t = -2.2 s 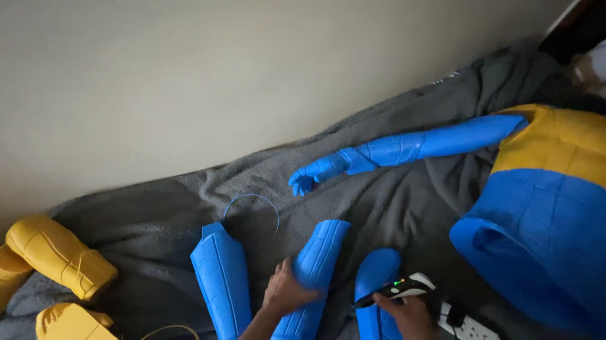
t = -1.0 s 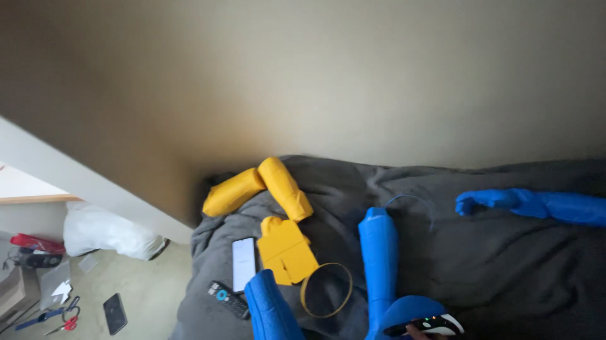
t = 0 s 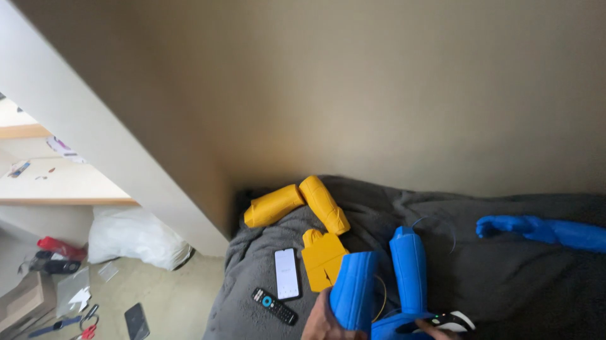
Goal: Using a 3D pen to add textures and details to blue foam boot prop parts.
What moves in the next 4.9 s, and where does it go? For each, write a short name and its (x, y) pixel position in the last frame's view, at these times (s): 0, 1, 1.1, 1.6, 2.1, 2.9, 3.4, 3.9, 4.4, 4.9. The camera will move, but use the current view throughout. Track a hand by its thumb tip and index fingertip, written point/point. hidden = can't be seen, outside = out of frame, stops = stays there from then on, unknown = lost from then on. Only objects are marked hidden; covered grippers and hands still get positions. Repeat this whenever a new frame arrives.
black and white 3D pen: (443, 323) (540, 207) (545, 210) (542, 232) (514, 239) (517, 246) (517, 278) (507, 295) (527, 333) outside
blue foam shin piece: (354, 293) (394, 213) (396, 214) (402, 227) (402, 238) (407, 244) (403, 281) (387, 294) (384, 280) (375, 296)
left hand: (359, 327)/(331, 281) (409, 236)/(370, 180) (409, 238)/(371, 182) (412, 256)/(386, 196) (413, 266)/(387, 204) (418, 274)/(390, 208) (409, 301)/(392, 234) (395, 321)/(376, 254) (393, 308)/(365, 247) (388, 329)/(352, 268)
right hand: (414, 334)/(421, 328) (493, 205)/(506, 196) (499, 203)/(511, 196) (482, 234)/(507, 214) (467, 249)/(489, 224) (465, 254)/(488, 229) (472, 277)/(495, 258) (466, 293)/(485, 275) (471, 312)/(482, 302) (478, 328)/(486, 312)

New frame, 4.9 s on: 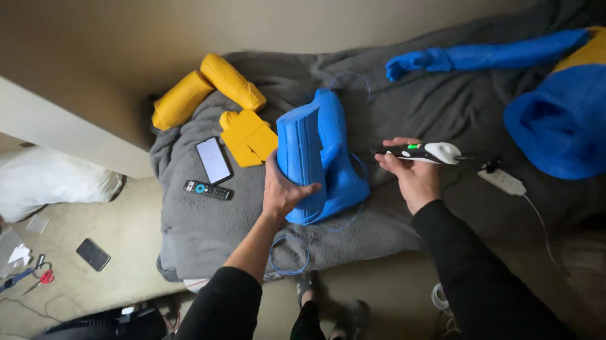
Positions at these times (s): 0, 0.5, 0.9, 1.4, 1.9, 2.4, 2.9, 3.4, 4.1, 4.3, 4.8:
black and white 3D pen: (419, 152) (390, 138) (371, 138) (351, 142) (370, 142) (428, 148) (460, 155) (459, 152) (431, 57) (430, 31) outside
blue foam shin piece: (301, 163) (285, 148) (287, 144) (284, 152) (287, 161) (297, 173) (290, 165) stops
blue foam foot piece: (329, 165) (329, 165) (329, 165) (307, 173) (319, 140) (366, 148) (388, 160) (380, 168) (389, 146) stops
loop of blue filament: (349, 87) (349, 87) (349, 87) (349, 87) (349, 87) (349, 87) (349, 87) (341, 97) (406, 11) outside outside
left hand: (317, 185)/(276, 146) (300, 168)/(262, 134) (298, 171)/(266, 137) (297, 170)/(268, 135) (297, 165)/(280, 137) (311, 182)/(283, 153) (341, 127)/(348, 113) (352, 123)/(354, 119) outside outside outside
right hand: (387, 155)/(392, 140) (359, 148)/(372, 132) (342, 145)/(351, 136) (330, 140)/(346, 118) (344, 144)/(361, 118) (404, 147)/(419, 132) (431, 149)/(429, 146) (441, 146)/(433, 154) (396, 71)/(399, 42) (395, 44)/(399, 9) outside

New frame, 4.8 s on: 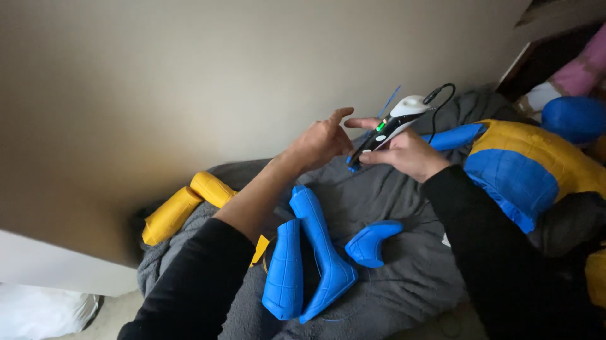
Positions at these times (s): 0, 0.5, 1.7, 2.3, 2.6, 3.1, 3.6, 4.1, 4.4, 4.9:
black and white 3D pen: (388, 128) (388, 122) (355, 153) (377, 155) (378, 157) (368, 165) (367, 170) stops
loop of blue filament: (383, 111) (364, 111) (322, 113) (322, 93) (324, 98) (360, 106) (381, 116) (376, 114) (366, 99) (339, 107)
left hand: (341, 147)/(350, 109) (341, 134)/(342, 102) (342, 104)/(343, 96) (332, 112)/(341, 103) (334, 126)/(345, 122) (368, 116)/(375, 113) (402, 118)/(393, 119) (396, 115)/(388, 120) (370, 106)/(384, 90) (377, 107)/(371, 101)
right hand: (361, 159)/(348, 124) (367, 161)/(350, 118) (353, 186)/(348, 177) (364, 188)/(359, 164) (363, 187)/(359, 161) (356, 198)/(352, 168) (355, 203)/(353, 174) (360, 205)/(355, 174) (361, 206)/(356, 176) (355, 203)/(353, 176)

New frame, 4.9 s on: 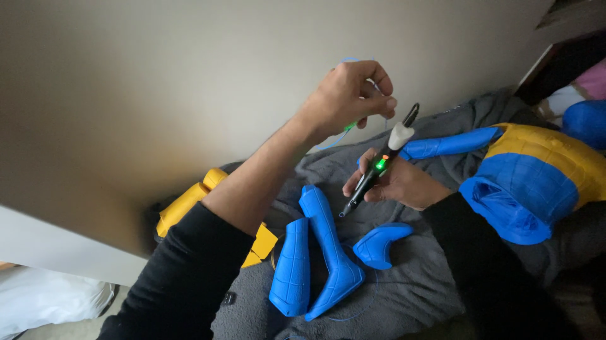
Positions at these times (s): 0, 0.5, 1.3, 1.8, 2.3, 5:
black and white 3D pen: (379, 167) (372, 170) (372, 165) (374, 162) (374, 160) (363, 187)
loop of blue filament: (350, 102) (348, 112) (347, 102) (348, 99) (344, 96) (344, 141)
left hand: (390, 102)/(384, 95) (392, 116)/(385, 105) stops
right hand: (364, 199)/(363, 172) (362, 202)/(358, 181) (362, 198)/(358, 175) (361, 195)/(359, 171) (361, 192)/(358, 171) (351, 220)/(351, 195)

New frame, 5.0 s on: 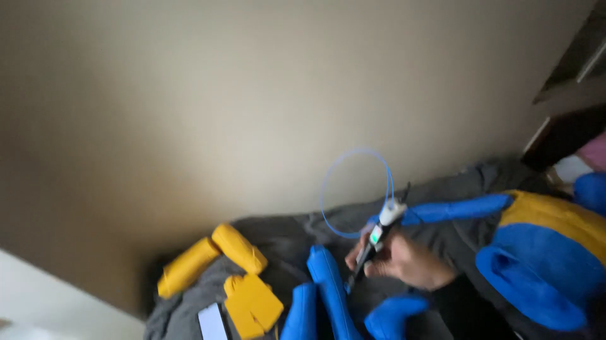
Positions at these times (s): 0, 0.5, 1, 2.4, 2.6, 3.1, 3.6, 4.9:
loop of blue filament: (357, 192) (355, 192) (353, 199) (332, 193) (324, 192) (326, 186) (331, 185) (339, 186)
right hand: (363, 272)/(364, 246) (361, 277)/(360, 252) (362, 276)/(355, 245) (376, 266)/(364, 239) (376, 263)/(364, 237) (379, 259)/(371, 231) (383, 257)/(375, 230) (386, 255)/(378, 229)

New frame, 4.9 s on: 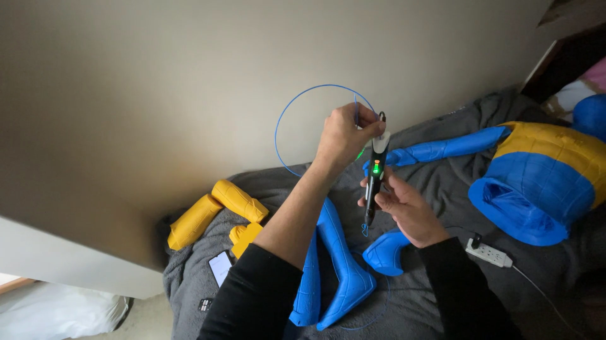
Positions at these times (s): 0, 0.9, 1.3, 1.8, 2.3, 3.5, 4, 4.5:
black and white 3D pen: (375, 177) (376, 176) (377, 175) (438, 161) (505, 186) (544, 205) (531, 198) (505, 180)
tall blue foam boot: (342, 258) (342, 258) (342, 258) (342, 258) (342, 258) hidden (359, 249) (319, 193)
loop of blue filament: (325, 130) (332, 136) (334, 135) (419, 107) (489, 136) (549, 130) hidden hidden
left hand: (380, 125)/(371, 122) (382, 127)/(374, 125) (383, 129)/(376, 125) (365, 233)/(363, 192) outside/(339, 330) unknown
right hand: (376, 195)/(369, 171) (376, 195)/(369, 167) (377, 193)/(369, 168) (428, 183)/(431, 154) (486, 202)/(499, 183) (518, 211)/(532, 197) (498, 196)/(504, 185) (481, 185)/(479, 180)

